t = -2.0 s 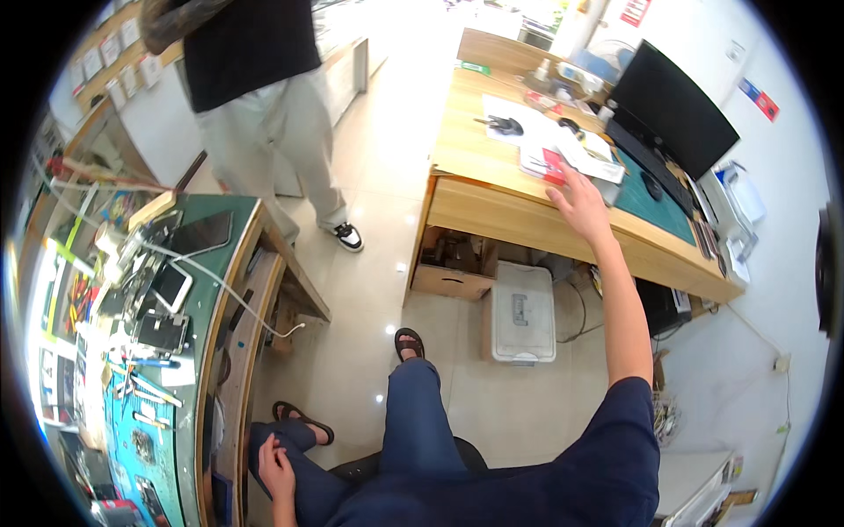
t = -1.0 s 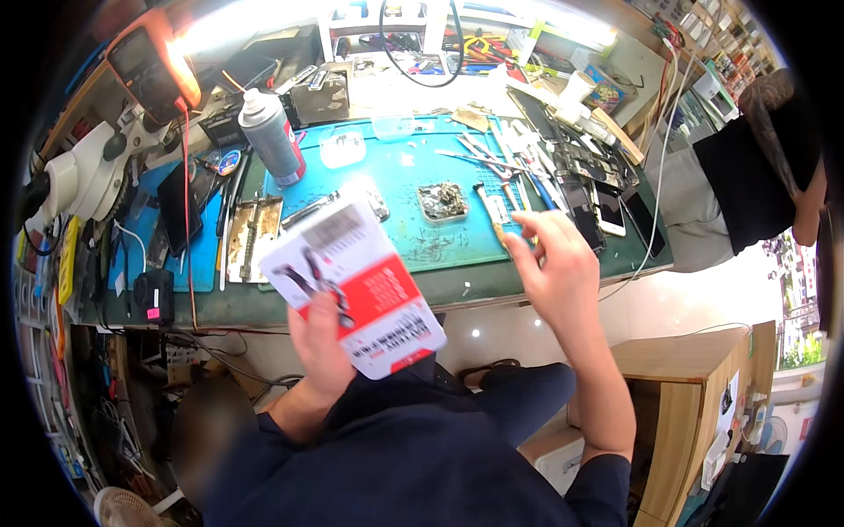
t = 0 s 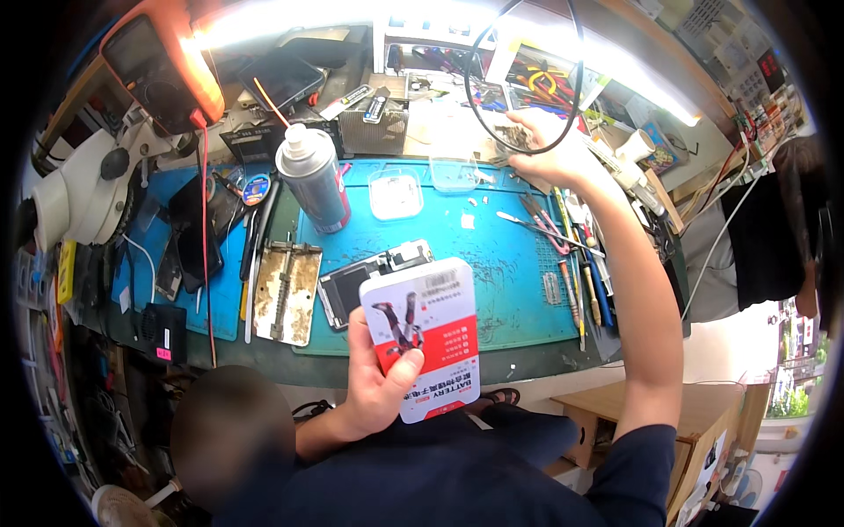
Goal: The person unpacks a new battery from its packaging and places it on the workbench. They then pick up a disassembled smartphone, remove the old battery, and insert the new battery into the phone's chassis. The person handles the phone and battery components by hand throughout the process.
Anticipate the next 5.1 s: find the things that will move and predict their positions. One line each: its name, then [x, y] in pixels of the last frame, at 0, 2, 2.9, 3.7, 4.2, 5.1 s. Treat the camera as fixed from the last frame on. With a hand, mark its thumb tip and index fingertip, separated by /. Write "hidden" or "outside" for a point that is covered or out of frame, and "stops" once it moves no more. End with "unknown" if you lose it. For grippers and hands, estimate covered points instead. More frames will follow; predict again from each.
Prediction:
red and white battery tin: [425, 340] [440, 302] [454, 311] [532, 383] [565, 394] [369, 372]
small clear tray of screws: [513, 136] [494, 134] stops
razor blade: [553, 289] [533, 305] hidden [541, 274] stops
clear shrink wrap: hidden hidden hidden [514, 412] [493, 408] hidden
left hand: [413, 355]/[391, 304] [448, 307]/[460, 275] [446, 304]/[471, 288] [514, 448]/[496, 423] [492, 384]/[487, 392] [359, 409]/[354, 372]
right hand: [512, 159]/[511, 116] [532, 316]/[530, 306] [537, 305]/[546, 283] [478, 433]/[554, 399] [560, 464]/[580, 367] [479, 344]/[482, 336]

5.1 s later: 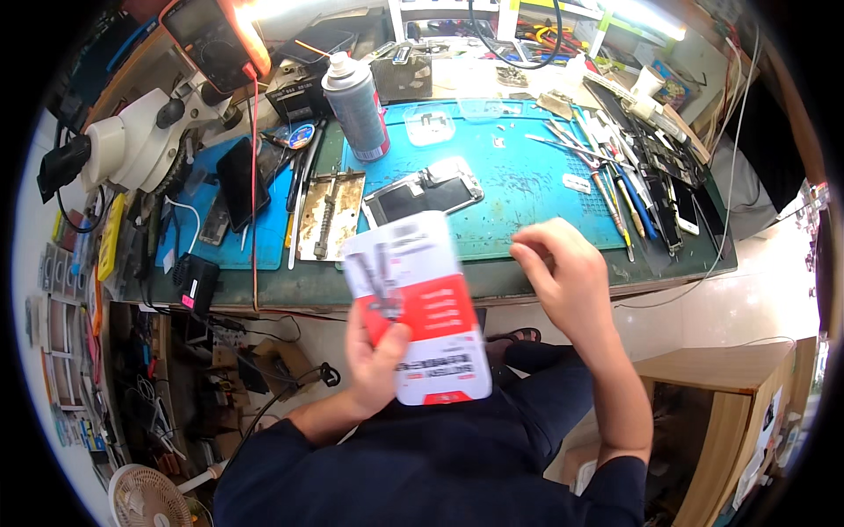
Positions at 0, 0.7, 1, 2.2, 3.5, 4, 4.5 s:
red and white battery tin: [417, 310] [427, 342] [445, 331] [555, 358] [540, 243] [553, 253] [540, 288]
left hand: [405, 328]/[400, 290] [406, 359]/[399, 308] [420, 343]/[416, 293] [482, 299]/[508, 283] [537, 377]/[553, 352] [553, 295]/[578, 211] [548, 349]/[569, 236]
right hand: [526, 249]/[528, 243] [536, 88]/[542, 85] [539, 60]/[537, 56] [561, 448]/[557, 336] [581, 308]/[580, 303] [549, 330]/[541, 317] [610, 351]/[633, 260]

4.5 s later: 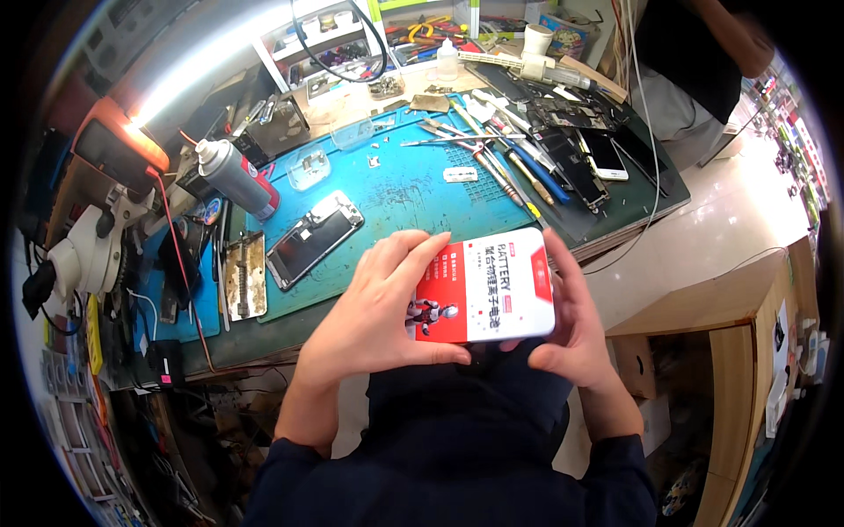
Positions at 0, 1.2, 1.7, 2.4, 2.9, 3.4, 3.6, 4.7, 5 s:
red and white battery tin: [455, 290] [454, 277] [445, 262] [437, 261] [425, 265] [440, 253] [455, 256] [447, 238] [435, 227]
black phone battery: hidden hidden [455, 259] [451, 252] [445, 251] [570, 167] [593, 168] [430, 331] [435, 319]
clear plastic battery bag: hidden hidden [463, 267] [457, 259] [452, 257] [577, 169] [598, 180] [430, 335] [436, 327]
pink and yellow adhesive strip pack: hidden hidden [492, 282] [498, 269] hidden hidden hidden hidden [473, 255]
left hand: [462, 354]/[448, 236] [465, 339]/[477, 233] [415, 294]/[385, 182] [421, 310]/[373, 216] [425, 312]/[347, 201] [436, 320]/[401, 211] [446, 318]/[422, 216] [416, 338]/[438, 302] [413, 328]/[425, 286]
right hand: [523, 343]/[539, 235] [487, 342]/[541, 225] [505, 307]/[536, 219] [517, 256]/[528, 225] [487, 268]/[507, 218] [604, 160]/[597, 161] [661, 192]/[645, 194] [507, 249]/[508, 155] [467, 266]/[486, 230]

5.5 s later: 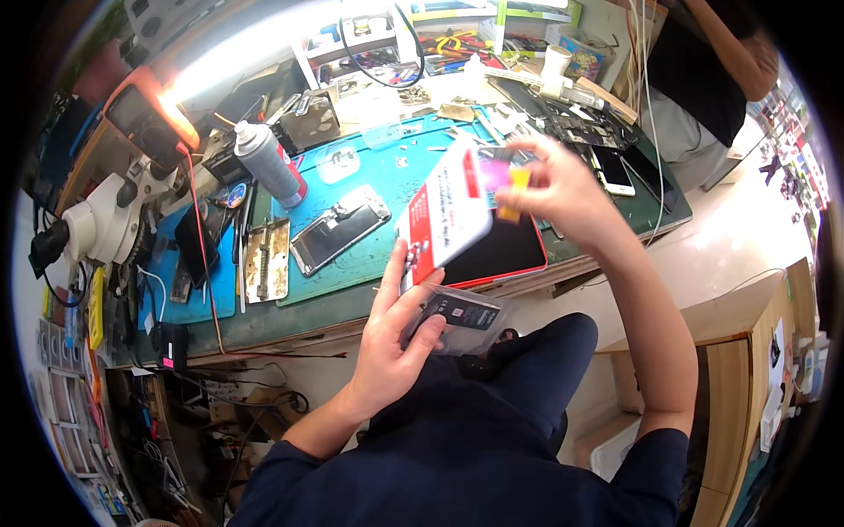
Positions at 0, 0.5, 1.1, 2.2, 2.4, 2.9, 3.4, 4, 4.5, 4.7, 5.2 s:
red and white battery tin: [455, 231] [472, 252] [738, 308] [766, 394] stops
black phone battery: [459, 312] [455, 331] [467, 346] [548, 318] [538, 324] [551, 321] [544, 352] [556, 360] [559, 362] [556, 369] [525, 374]
clear plastic battery bag: [460, 323] [456, 336] [472, 355] [550, 326] [546, 331] [553, 330] [549, 339] [561, 342] [560, 343] [558, 357] [526, 373]
pink and yellow adhesive strip pack: [504, 184] [455, 124] stops
left hand: [438, 320]/[445, 277] [429, 330]/[446, 299] [432, 338]/[437, 297] [495, 313]/[511, 294] [491, 313]/[504, 288] [497, 310]/[511, 285] [520, 358]/[528, 336] [523, 334]/[537, 295] [518, 312]/[533, 268] [538, 330]/[554, 278] [531, 358]/[528, 347]
right hand: [500, 195]/[509, 154] [523, 223]/[554, 207] [743, 373]/[733, 367] [581, 333]/[582, 306] [581, 324]/[583, 301] [596, 313]/[592, 294] [577, 333]/[578, 313] [584, 312]/[579, 308] [579, 321]/[575, 315] [567, 334]/[564, 329] [538, 360]/[540, 358]

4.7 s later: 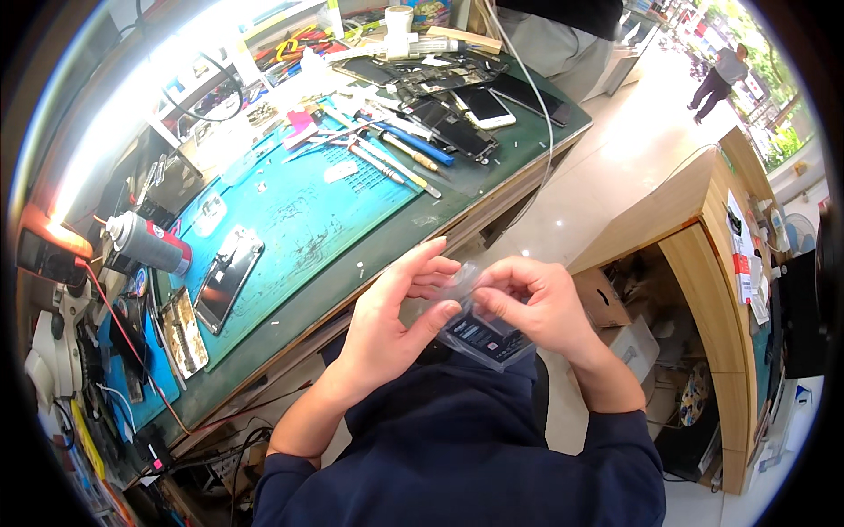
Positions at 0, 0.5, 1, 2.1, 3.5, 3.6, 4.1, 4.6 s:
black phone battery: [483, 335] [460, 349] [465, 364] [471, 365] [520, 294] [524, 295] [565, 318] [548, 291]
clear plastic battery bag: [480, 321] [460, 348] [464, 364] [468, 365] [521, 294] [524, 295] [566, 317] [552, 288]
left hand: [446, 302]/[440, 243] [456, 331]/[448, 320] [455, 345]/[447, 334] [466, 356]/[441, 340] [412, 299]/[420, 294] [415, 302]/[422, 297] [429, 275]/[427, 274] [530, 308]/[538, 288]
right hand: [481, 294]/[477, 289] [466, 329]/[469, 325] [469, 336]/[477, 338] [458, 310]/[463, 319] [545, 239]/[530, 246] [548, 240]/[532, 247] [598, 272]/[584, 276] [592, 267]/[578, 268]

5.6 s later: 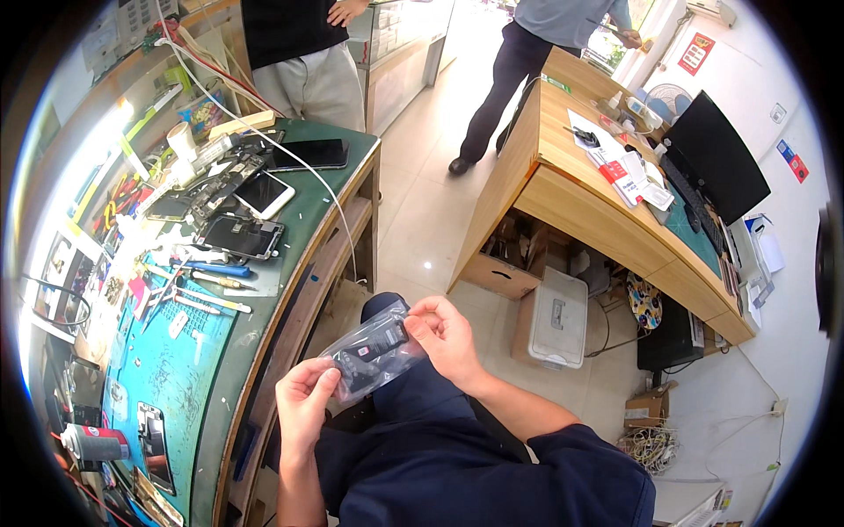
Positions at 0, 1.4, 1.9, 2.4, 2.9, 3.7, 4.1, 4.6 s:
black phone battery: [369, 352] [185, 412] [192, 405] stops
clear plastic battery bag: [372, 353] [276, 495] [246, 443] [203, 280] stops
black Huawei smartphone: hidden hidden [604, 31] [604, 31] [604, 31] [604, 31] [613, 66] [605, 47]
left hand: [334, 371]/[336, 361] [245, 512]/[225, 496] [214, 451]/[199, 436] [207, 434]/[171, 410] [209, 423]/[168, 392] [173, 433]/[159, 423] [174, 429]/[157, 422] [170, 435]/[151, 418]
right hand: [411, 319]/[407, 308] [230, 402]/[207, 406] [259, 422]/[233, 415] [237, 282]/[229, 245] [320, 264]/[303, 238] [608, 75]/[594, 77] [601, 106]/[594, 98] [576, 126]/[564, 112]

